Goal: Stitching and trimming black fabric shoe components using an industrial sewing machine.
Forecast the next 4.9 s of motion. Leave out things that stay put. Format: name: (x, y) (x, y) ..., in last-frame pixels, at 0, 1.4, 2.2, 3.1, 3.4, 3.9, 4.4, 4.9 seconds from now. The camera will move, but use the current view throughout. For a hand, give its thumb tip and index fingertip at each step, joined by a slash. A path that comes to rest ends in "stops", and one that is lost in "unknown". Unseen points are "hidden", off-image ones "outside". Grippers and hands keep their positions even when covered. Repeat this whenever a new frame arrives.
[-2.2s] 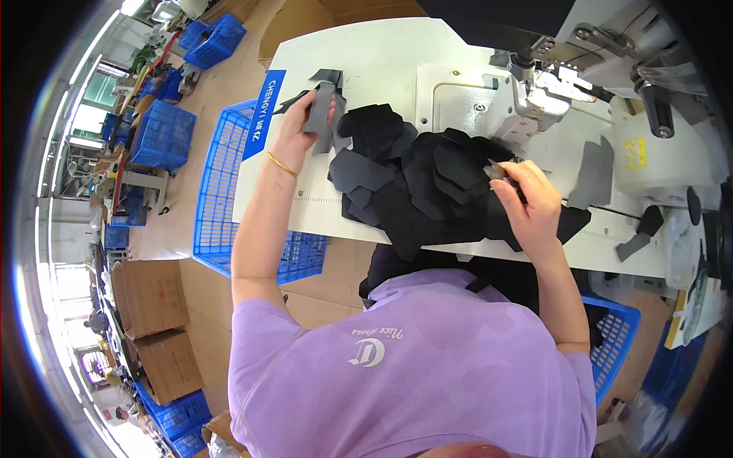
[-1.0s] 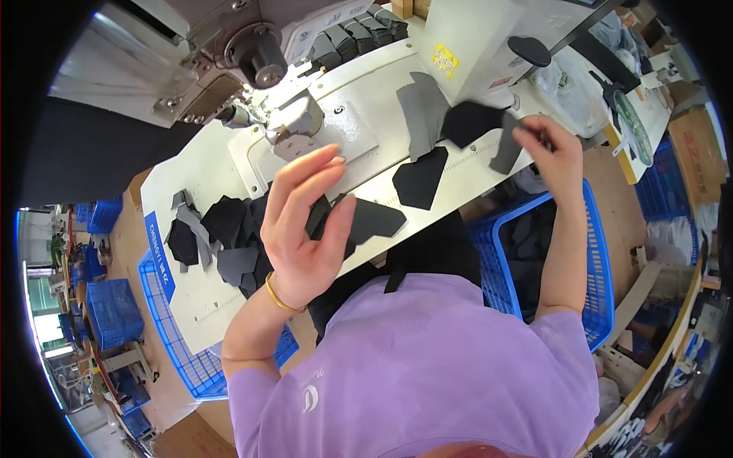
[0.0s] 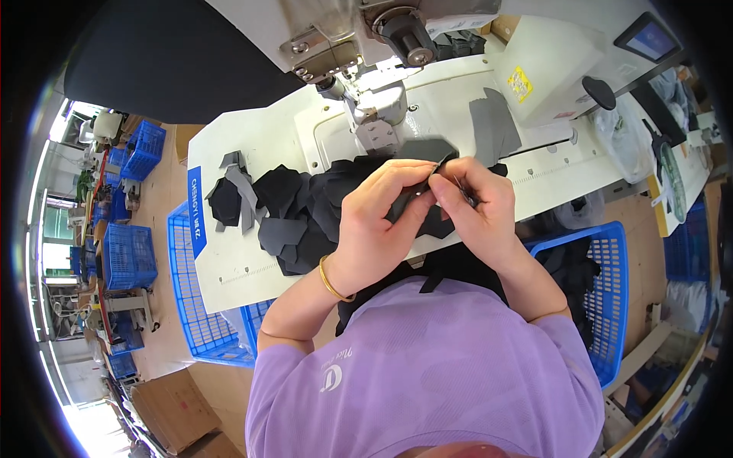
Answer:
black thread snips: (465, 191) (442, 194) (437, 197) (478, 170) (455, 193) (466, 171) (436, 203) (438, 200)
stitched black and grey fabric piece: (421, 172) (417, 191) (426, 193) (434, 197) (442, 200) (430, 195) (430, 196) (435, 201)
left hand: (425, 195)/(429, 175) (398, 166)/(396, 168) (402, 175)/(396, 176) (406, 188)/(403, 184) (408, 181)/(408, 181) (404, 173)/(405, 180) (399, 172)/(399, 178) (404, 177)/(404, 180)
right hand: (428, 188)/(437, 180) (438, 168)/(415, 196) (435, 168)/(412, 195) (441, 173)/(434, 183) (429, 186)/(434, 182) (446, 173)/(433, 175) (435, 175)/(413, 207) (438, 170)/(416, 202)

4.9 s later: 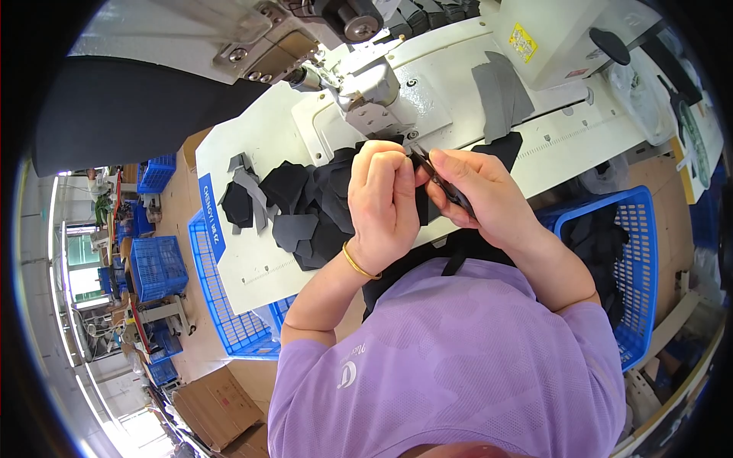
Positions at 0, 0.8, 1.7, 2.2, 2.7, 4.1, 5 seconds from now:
black thread snips: (443, 183) (445, 192) (469, 173) (459, 174) (465, 198) (464, 167) (471, 176)
stitched black and grey fabric piece: (419, 199) (419, 203) (424, 188) (423, 190) (410, 173) (431, 203) (419, 197)
left hand: (403, 161)/(404, 165) (407, 168)/(406, 170) (414, 170)/(414, 166) (411, 167)/(410, 172) (398, 154)/(397, 159) (420, 175)/(419, 179) (397, 159)/(402, 163)
right hand: (438, 150)/(420, 187) (437, 159)/(422, 194) (439, 171)/(440, 162) (431, 172)/(439, 165) (467, 157)/(431, 183) (458, 137)/(435, 176) (465, 146)/(439, 164)

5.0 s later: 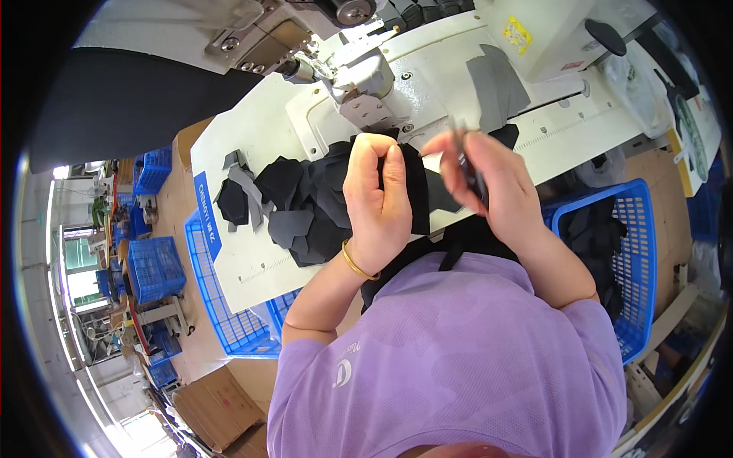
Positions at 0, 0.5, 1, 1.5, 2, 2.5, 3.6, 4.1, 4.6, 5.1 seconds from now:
black thread snips: (470, 166) (443, 183) (446, 187) (445, 185) (452, 184) (443, 184) (456, 195) (456, 181) (450, 187) (471, 163)
left hand: (394, 150)/(399, 155) (398, 154)/(399, 158) (399, 156)/(400, 160) (400, 157)/(400, 161) (405, 160)/(405, 164) (402, 159)/(401, 161) (412, 186)/(419, 174) (406, 170)/(408, 162) (410, 166)/(409, 168) (399, 152)/(400, 161)
right hand: (463, 135)/(437, 154) (437, 151)/(420, 190) (437, 152)/(421, 194) (438, 153)/(421, 195) (437, 151)/(429, 195) (433, 154)/(425, 199) (437, 164)/(441, 204) (430, 180)/(431, 164) (421, 187)/(429, 170) (450, 149)/(435, 162)

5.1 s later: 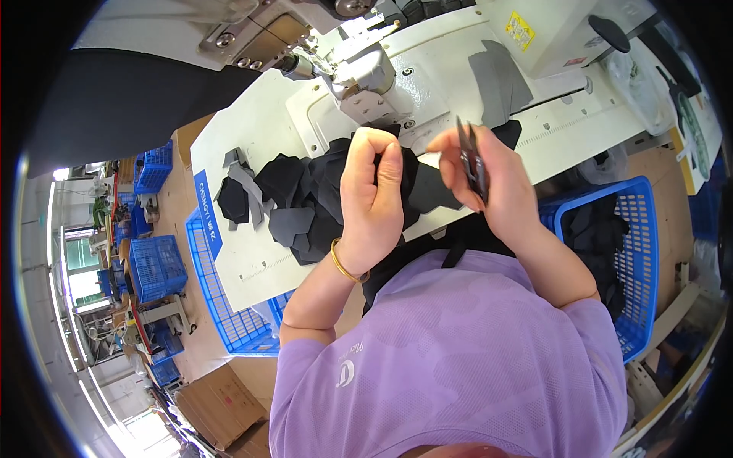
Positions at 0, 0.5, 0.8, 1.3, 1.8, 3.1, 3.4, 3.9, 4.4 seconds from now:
black thread snips: (473, 160) (442, 186) (441, 186) (439, 185) (439, 187) (475, 160) (466, 159) (440, 191) (449, 193)
stitched black and grey fabric piece: (408, 177) (410, 193) (409, 194) (411, 196) (413, 197) (416, 188) stops
left hand: (399, 149)/(401, 158) (391, 149)/(393, 155) (389, 149)/(392, 157) (390, 151)/(392, 157) (396, 157)/(396, 161) (403, 170)/(401, 168) (405, 173)/(404, 172) (399, 167)/(399, 165) (409, 173)/(409, 171)
right hand: (452, 146)/(436, 159) (435, 151)/(416, 192) (433, 151)/(416, 193) (434, 154)/(415, 194) (435, 155)/(415, 195) (458, 151)/(443, 176) (444, 159)/(432, 170) (436, 160)/(425, 206) (438, 160)/(430, 205)

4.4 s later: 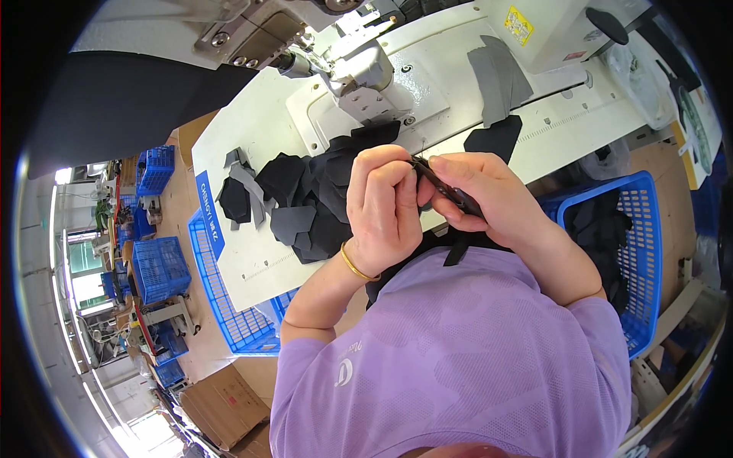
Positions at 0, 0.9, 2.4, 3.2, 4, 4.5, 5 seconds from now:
black thread snips: (448, 189) (459, 176) (443, 191) (445, 186) (459, 154) (436, 177) (434, 178)
stitched black and grey fabric piece: (417, 189) (415, 179) (413, 169) (414, 171) (418, 177) (408, 173) (409, 172)
left hand: (408, 169)/(407, 167) (408, 170)/(405, 163) (393, 150)/(394, 152) (401, 155)/(401, 158) (398, 149)/(399, 150) (387, 153)/(390, 156) (392, 153)/(394, 159)
right hand: (436, 156)/(429, 201) (430, 170)/(436, 146) (450, 155)/(426, 189) (437, 142)/(421, 182) (429, 155)/(436, 158) (438, 148)/(412, 187) (432, 146)/(419, 190)

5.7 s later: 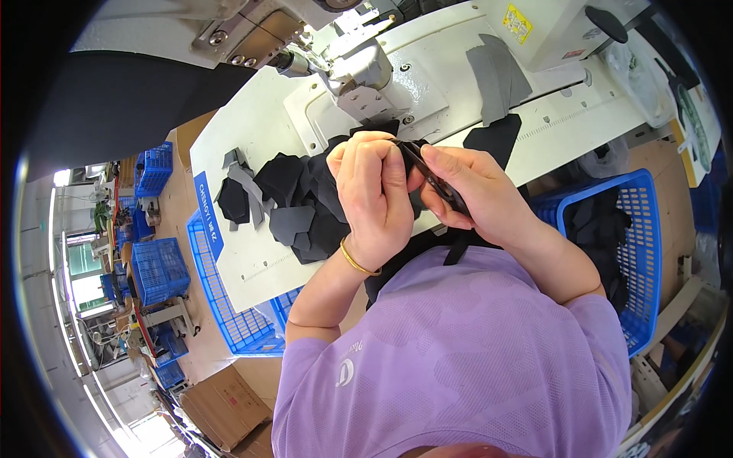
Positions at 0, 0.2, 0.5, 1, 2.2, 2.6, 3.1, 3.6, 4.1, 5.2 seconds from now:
black thread snips: (435, 180) (435, 180) (435, 180) (435, 181) (482, 141) (483, 139) (445, 171) (468, 126) (468, 130) (466, 142)
left hand: (395, 152)/(395, 156) (395, 151)/(395, 155) (394, 151)/(394, 155) (399, 156)/(400, 160) (398, 143)/(396, 147) (397, 146)/(392, 147) (403, 154)/(394, 156) (399, 151)/(397, 152) (391, 147)/(395, 142) (407, 223)/(397, 154)
right hand: (430, 147)/(417, 190) (430, 145)/(417, 188) (431, 146)/(418, 189) (432, 146)/(418, 188) (445, 139)/(449, 148) (474, 126)/(450, 123) (442, 139)/(424, 173) (437, 136)/(432, 141) (437, 136)/(430, 143) (429, 146)/(423, 148)

